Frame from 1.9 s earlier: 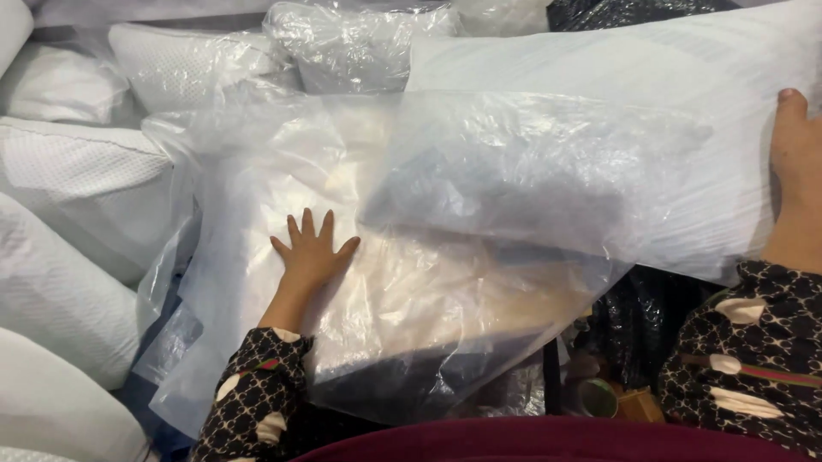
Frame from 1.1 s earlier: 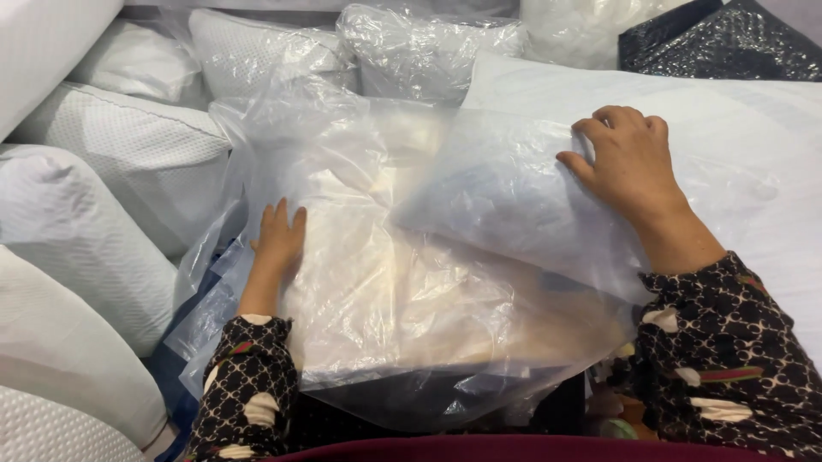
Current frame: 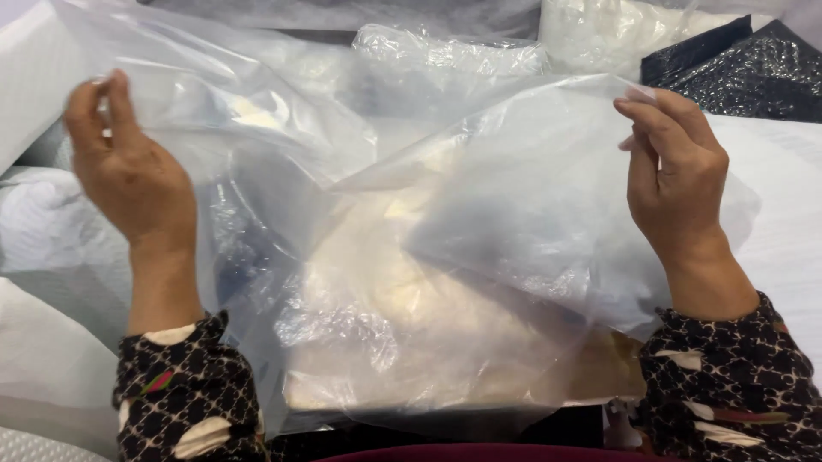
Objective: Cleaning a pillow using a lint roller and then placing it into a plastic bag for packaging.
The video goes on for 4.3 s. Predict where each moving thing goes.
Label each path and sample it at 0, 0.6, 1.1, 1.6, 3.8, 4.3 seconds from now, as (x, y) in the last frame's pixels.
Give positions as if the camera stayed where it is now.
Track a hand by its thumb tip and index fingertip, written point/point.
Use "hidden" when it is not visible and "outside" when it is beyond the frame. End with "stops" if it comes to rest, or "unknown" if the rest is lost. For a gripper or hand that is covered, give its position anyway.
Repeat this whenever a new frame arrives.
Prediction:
white pillow: (668, 237) (668, 237) (668, 237) (706, 234) (729, 232) (654, 275)
clear plastic bag: (527, 244) (465, 253) (496, 259) (510, 264) (371, 250) (358, 247)
clear plastic bag: (193, 141) (246, 115) (268, 149) stops
left hand: (114, 122)/(112, 71) (308, 178)/(284, 147) (398, 272)/(380, 235) (455, 274)/(437, 225) (415, 212)/(407, 190) (338, 180)/(321, 162)
right hand: (646, 128)/(623, 104) (555, 116)/(543, 97) (647, 94)/(642, 93) (711, 126)/(738, 103) outside (708, 168)/(717, 182)

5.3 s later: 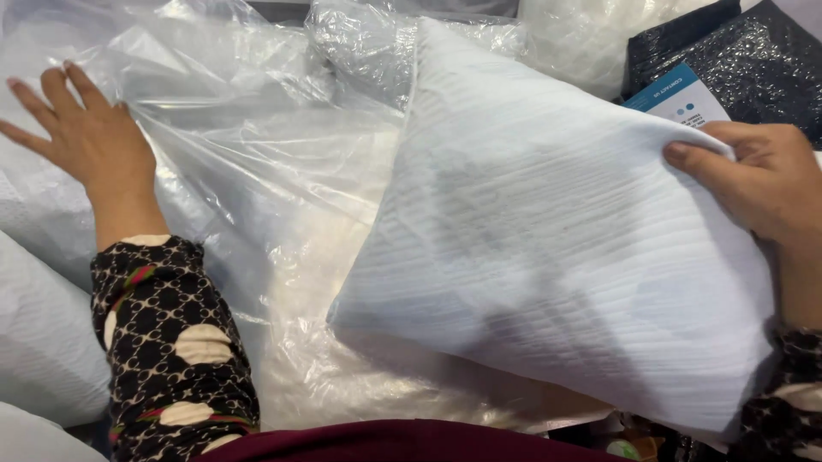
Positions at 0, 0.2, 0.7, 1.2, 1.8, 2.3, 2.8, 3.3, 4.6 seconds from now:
white pillow: (616, 244) (584, 254) (596, 260) (585, 261) (603, 210) (610, 219) (690, 220) (679, 288) (688, 359)
clear plastic bag: (283, 205) (295, 267) (295, 267) (295, 267) (295, 267) (325, 329) (341, 339) (336, 359) (276, 319)
left hand: (120, 107)/(70, 67) (212, 153)/(174, 107) (373, 322)/(329, 264) (453, 393)/(426, 344) (393, 290)/(356, 255) (367, 298)/(357, 270) (405, 316)/(404, 302) (356, 284)/(343, 276) (372, 156)/(380, 153)
right hand: (667, 151)/(665, 164) (587, 141)/(591, 145) (564, 175)/(590, 127) (518, 174)/(550, 154) (618, 109)/(629, 118) (654, 112)/(668, 130) (813, 85)/(818, 62) (702, 200)/(710, 204) (634, 276)/(644, 277)

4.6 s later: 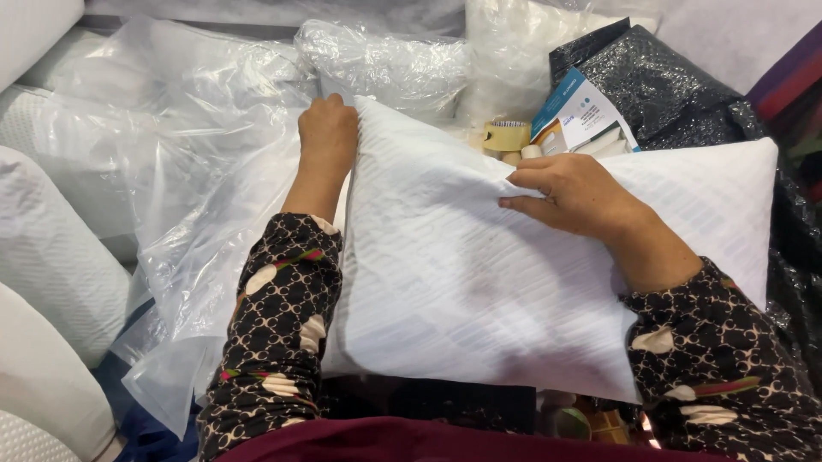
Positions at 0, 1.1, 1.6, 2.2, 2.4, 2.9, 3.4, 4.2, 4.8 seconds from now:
white pillow: (546, 257) (534, 244) (519, 236) (464, 236) (481, 239) (475, 242) (457, 244) (428, 246) (416, 241)
clear plastic bag: (250, 244) (293, 231) (271, 248) (309, 240) (320, 234) (301, 241) (297, 237) (308, 236) (293, 237)
left hand: (335, 130)/(341, 128) (328, 309)/(302, 287) (325, 340)/(323, 338) (464, 318)/(445, 289) (446, 183)/(418, 141) (426, 152)/(414, 132) (433, 155)/(422, 138) (377, 374)/(360, 368) (384, 365)/(384, 346)
right hand: (505, 196)/(514, 198) (499, 154)/(501, 160) (503, 148)/(504, 157) (508, 135)/(508, 123) (599, 181)/(618, 165) (615, 200)/(636, 177) (598, 221)/(607, 187) (430, 139)/(417, 119) (427, 129)/(423, 133)

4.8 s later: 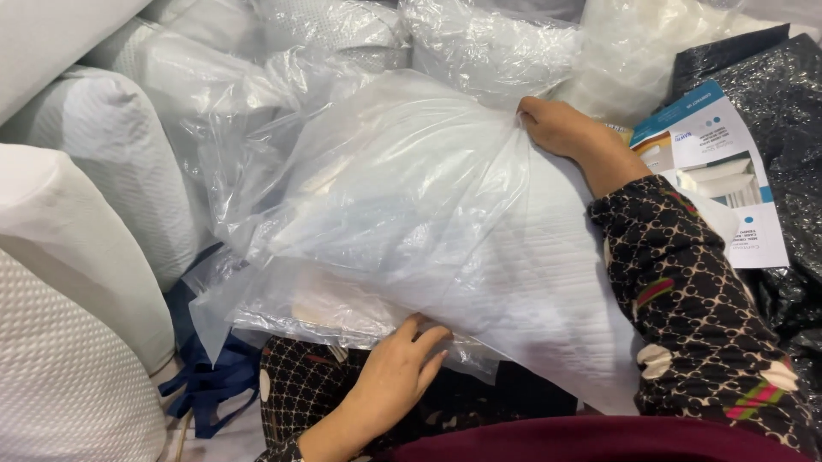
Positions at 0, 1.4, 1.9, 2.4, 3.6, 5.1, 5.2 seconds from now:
white pillow: (488, 231) (583, 172) (572, 176) (564, 175) (571, 191) (549, 188) (558, 183)
clear plastic bag: (372, 205) (465, 167) (462, 152) (481, 145) (525, 165) (478, 162) (480, 155)
left hand: (445, 353)/(447, 334) (577, 386)/(604, 352) (634, 31)/(587, 18) (730, 35)/(710, 46) (621, 301)/(600, 285) (545, 279)/(596, 233) (540, 287)/(592, 246)
right hand: (528, 115)/(520, 119) (675, 55)/(674, 49) (652, 61)/(673, 100) (668, 81)/(653, 96) (695, 179)/(716, 168) (580, 283)/(590, 243) (582, 268)/(590, 244)

